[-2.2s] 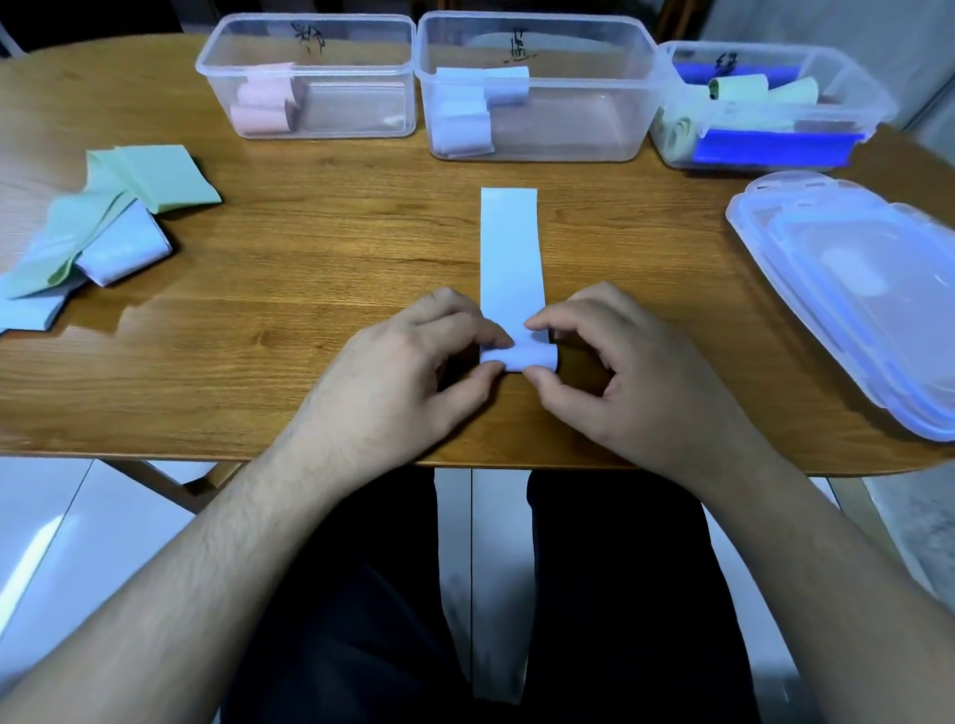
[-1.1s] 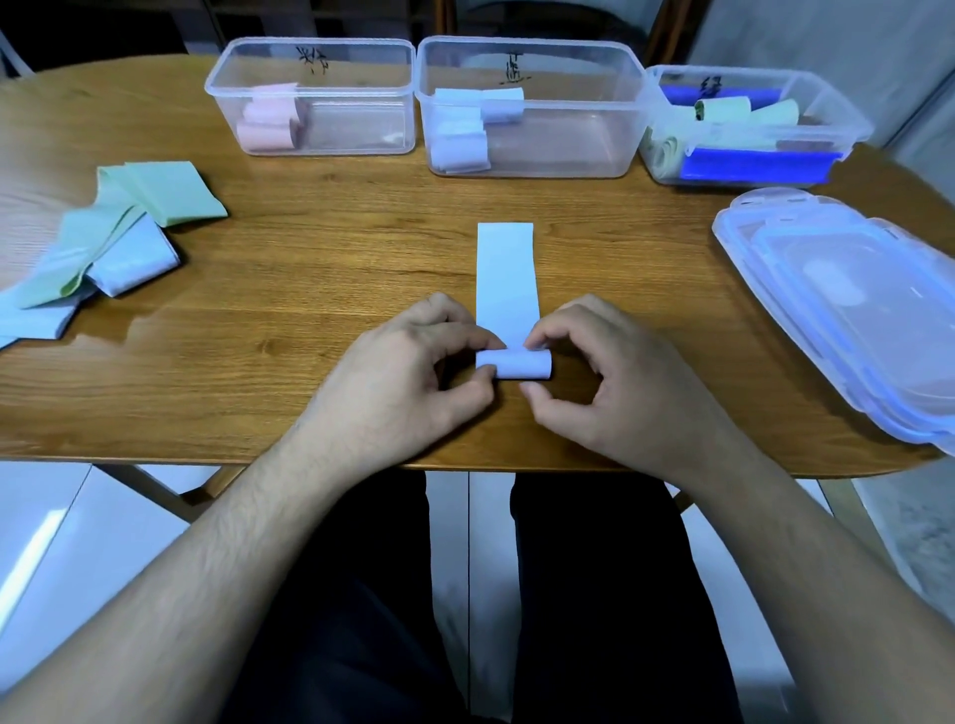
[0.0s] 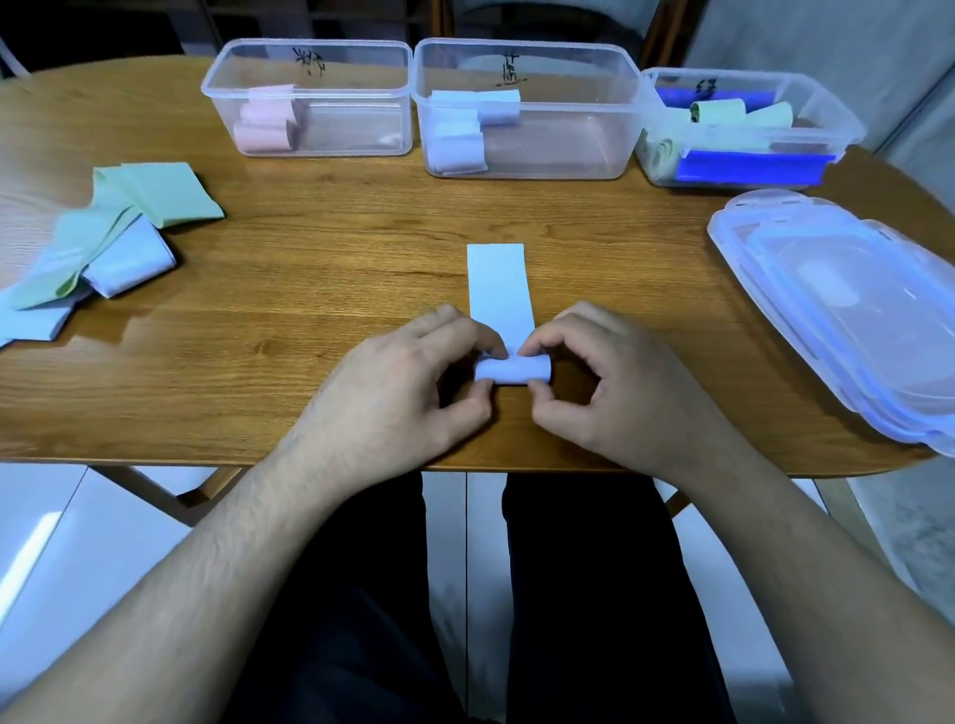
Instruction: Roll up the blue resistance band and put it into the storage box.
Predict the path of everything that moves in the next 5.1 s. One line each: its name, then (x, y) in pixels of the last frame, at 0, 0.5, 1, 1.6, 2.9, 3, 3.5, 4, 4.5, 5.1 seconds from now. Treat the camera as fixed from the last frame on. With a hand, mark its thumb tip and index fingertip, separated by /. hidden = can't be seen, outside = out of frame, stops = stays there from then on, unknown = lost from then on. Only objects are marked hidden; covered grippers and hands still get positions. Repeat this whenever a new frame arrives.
light blue resistance band: (503, 319) (502, 311) (501, 301) (505, 328) (504, 354) (506, 352) (510, 371) (509, 377) (510, 364) (508, 347)
left hand: (491, 385)/(499, 357) (486, 355)/(497, 325) (485, 363)/(497, 316) (490, 376)/(500, 337) (484, 400)/(494, 350) (484, 397)/(494, 347) (498, 404)/(498, 364) (495, 408)/(506, 356) (489, 389)/(500, 343) (491, 370)/(503, 316)
right hand: (533, 387)/(523, 355) (536, 372)/(527, 340) (535, 363)/(522, 311) (552, 373)/(528, 343) (532, 395)/(524, 357) (535, 393)/(523, 359) (536, 406)/(527, 370) (529, 406)/(525, 370) (537, 378)/(535, 346) (538, 370)/(523, 323)

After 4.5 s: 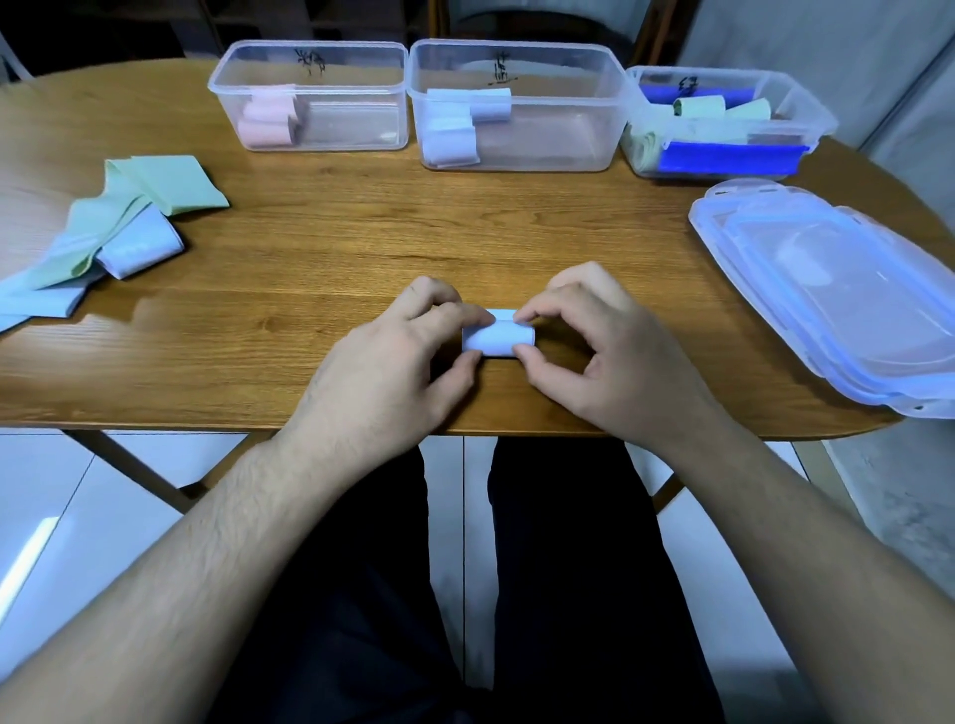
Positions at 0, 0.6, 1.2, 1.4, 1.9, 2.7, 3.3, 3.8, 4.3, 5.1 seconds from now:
light blue resistance band: (498, 334) (497, 320) (501, 316) (501, 317) (517, 285) (476, 215) (508, 69) (509, 107) (496, 115) (491, 111)
left hand: (479, 357)/(489, 315) (481, 342)/(492, 291) (482, 314)/(492, 261) (480, 308)/(490, 271) (468, 287)/(466, 290) (467, 234)/(479, 203) (492, 59)/(502, 43) (472, 72)/(486, 68) (472, 92)/(491, 87) (475, 86)/(493, 84)
right hand: (524, 347)/(522, 318) (525, 341)/(511, 298) (536, 331)/(512, 287) (506, 355)/(503, 292) (514, 327)/(507, 272) (512, 246)/(489, 203) (527, 74)/(519, 49) (529, 111)/(519, 94) (514, 122)/(504, 105) (511, 113)/(521, 103)

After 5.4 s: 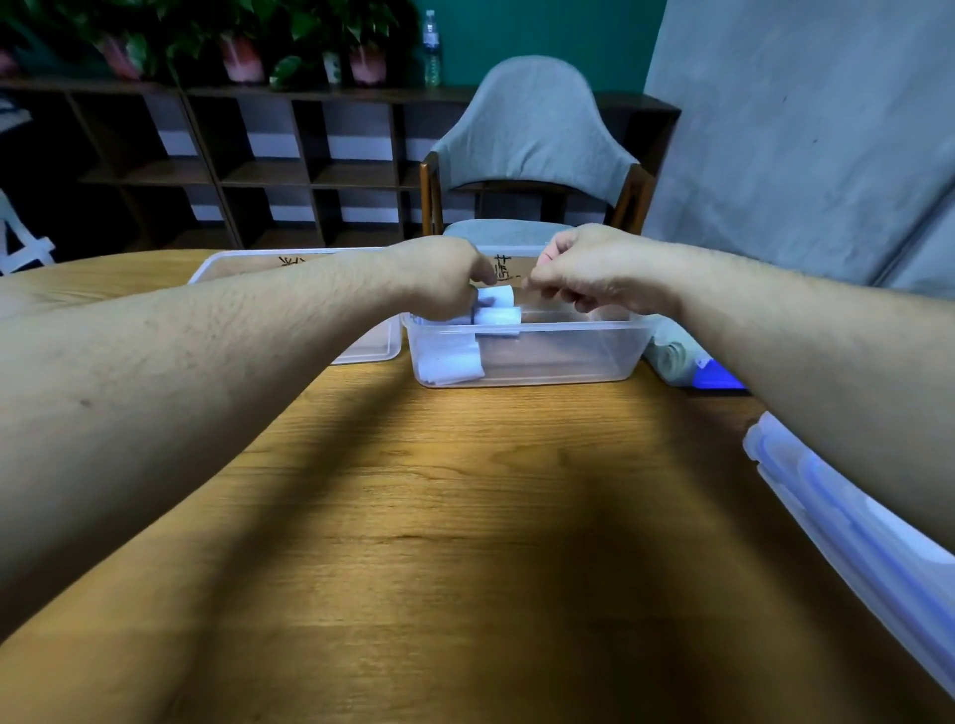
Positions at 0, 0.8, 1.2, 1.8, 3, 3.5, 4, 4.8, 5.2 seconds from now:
periwinkle blue resistance band: (28, 537) (28, 537) (74, 533) (147, 526) (584, 594) (579, 571) (516, 537) (542, 583) (541, 615)
left hand: (474, 282)/(494, 269) (276, 526)/(307, 476) (94, 583)/(100, 512) (87, 560)/(83, 473) (542, 569)/(528, 555) (516, 490)/(521, 458) (495, 442)/(496, 412) outside/(585, 656) outside/(544, 702)
right hand: (528, 293)/(537, 283) (285, 506)/(298, 508) (132, 569)/(136, 547) (121, 604)/(130, 509) (508, 476)/(558, 527) (566, 502)/(552, 522) (532, 523)/(555, 537) (600, 615)/(585, 623) outside/(584, 720)

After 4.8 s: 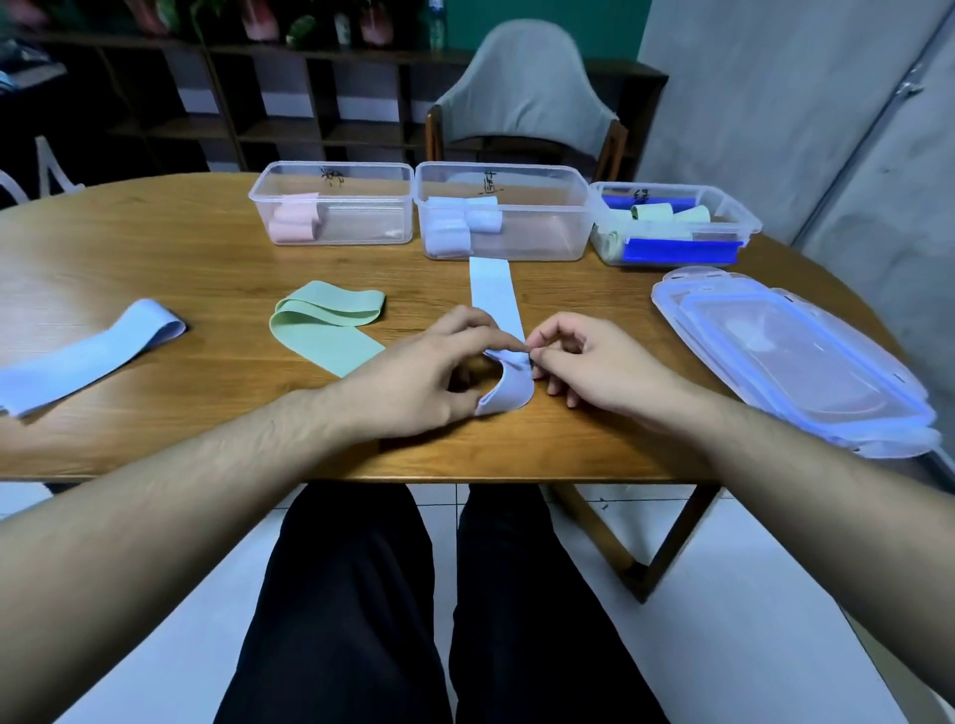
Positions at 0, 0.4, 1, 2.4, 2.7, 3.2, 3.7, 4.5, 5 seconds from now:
periwinkle blue resistance band: (501, 336) (497, 346) (497, 377) (501, 366) (504, 356) (501, 350) (500, 340) (498, 333) (486, 343)
left hand: (481, 394)/(521, 354) (502, 401)/(499, 389) (491, 469)/(499, 450) (505, 459)/(509, 437) (510, 441)/(514, 432) (499, 418)/(496, 415) (500, 420)/(494, 402) (496, 414)/(494, 384) (498, 404)/(506, 391)
right hand: (535, 352)/(525, 353) (527, 371)/(516, 371) (525, 464)/(507, 441) (521, 453)/(522, 435) (523, 440)/(521, 432) (526, 418)/(515, 403) (523, 415)/(519, 405) (520, 407)/(512, 386) (522, 402)/(506, 389)

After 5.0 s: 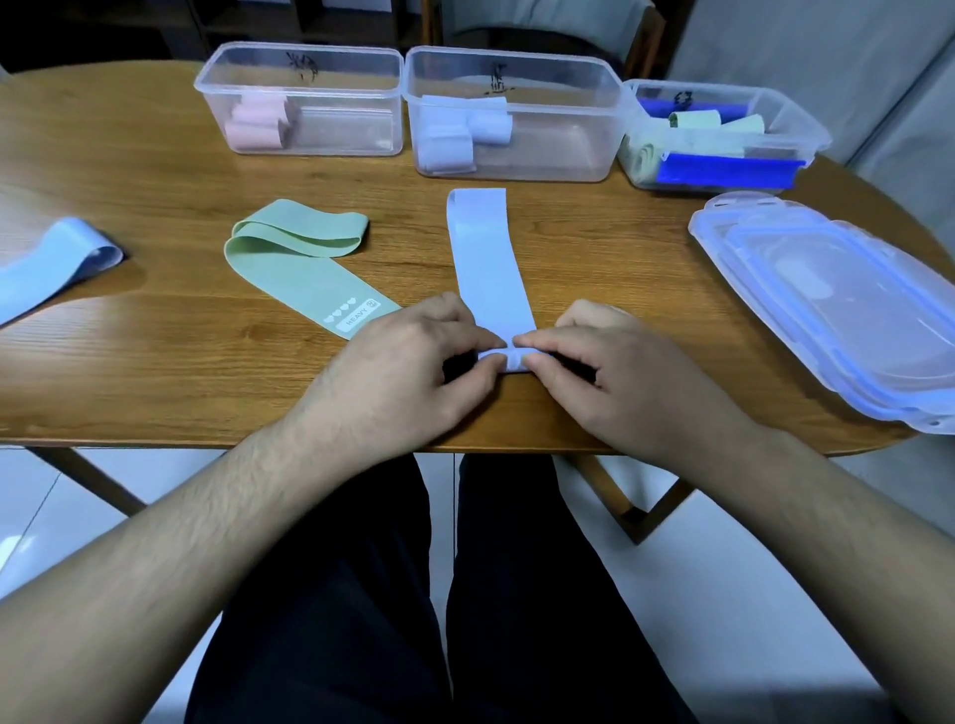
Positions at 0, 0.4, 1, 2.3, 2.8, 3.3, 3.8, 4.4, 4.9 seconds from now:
periwinkle blue resistance band: (491, 282) (488, 278) (485, 269) (504, 308) (515, 321) (513, 314) (510, 305) (509, 297) (509, 293)
left hand: (503, 358)/(513, 340) (497, 358)/(491, 337) (482, 351)/(487, 321) (517, 381)/(515, 351) (521, 394)/(523, 364) (513, 378)/(513, 350) (505, 373)/(510, 334) (508, 344)/(512, 310) (498, 343)/(508, 315)
right hand: (532, 354)/(513, 338) (528, 348)/(508, 311) (523, 333)/(501, 313) (537, 373)/(524, 351) (539, 403)/(528, 362) (537, 392)/(522, 327) (532, 362)/(516, 333) (530, 357)/(522, 329) (531, 349)/(524, 323)

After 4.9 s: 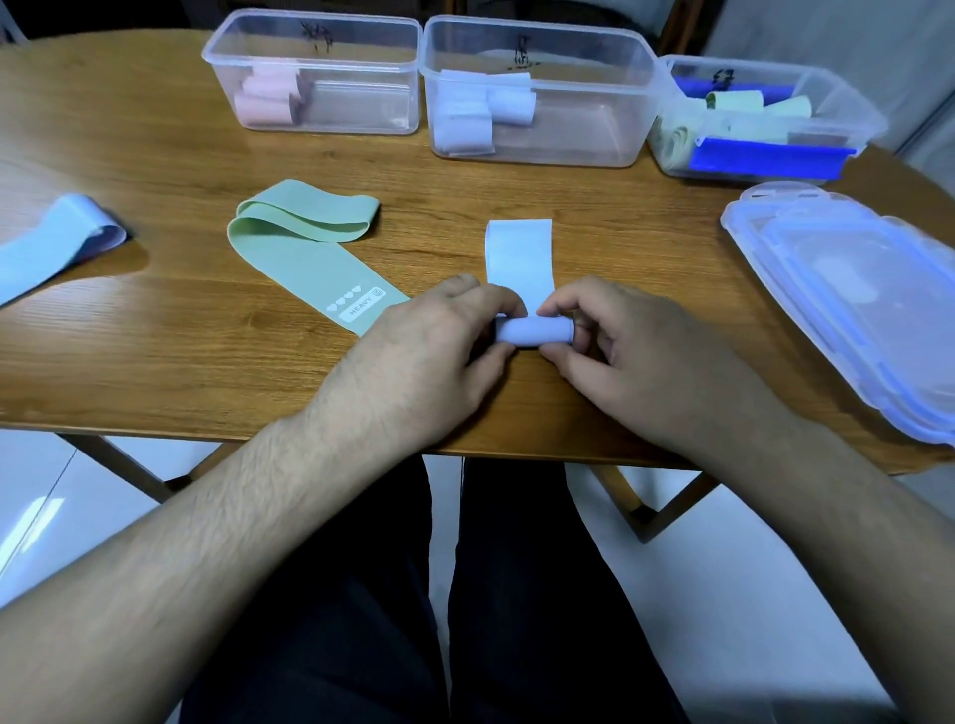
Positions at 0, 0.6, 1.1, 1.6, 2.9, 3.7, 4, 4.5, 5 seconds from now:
periwinkle blue resistance band: (524, 288) (532, 348) (531, 337) (531, 325) (541, 383) (541, 369) (537, 358) (544, 286) (504, 251)
left hand: (510, 341)/(522, 311) (520, 410)/(532, 371) (510, 395)/(521, 359) (506, 369)/(520, 328) (511, 421)/(525, 379) (513, 381)/(524, 346) (515, 386)/(522, 317) (539, 283)/(498, 251) (530, 244)/(548, 244)
right hand: (545, 349)/(539, 321) (558, 413)/(546, 377) (553, 398)/(546, 361) (554, 371)/(547, 336) (564, 430)/(558, 389) (568, 392)/(559, 359) (552, 385)/(542, 340) (538, 315)/(565, 291) (482, 340)/(514, 157)

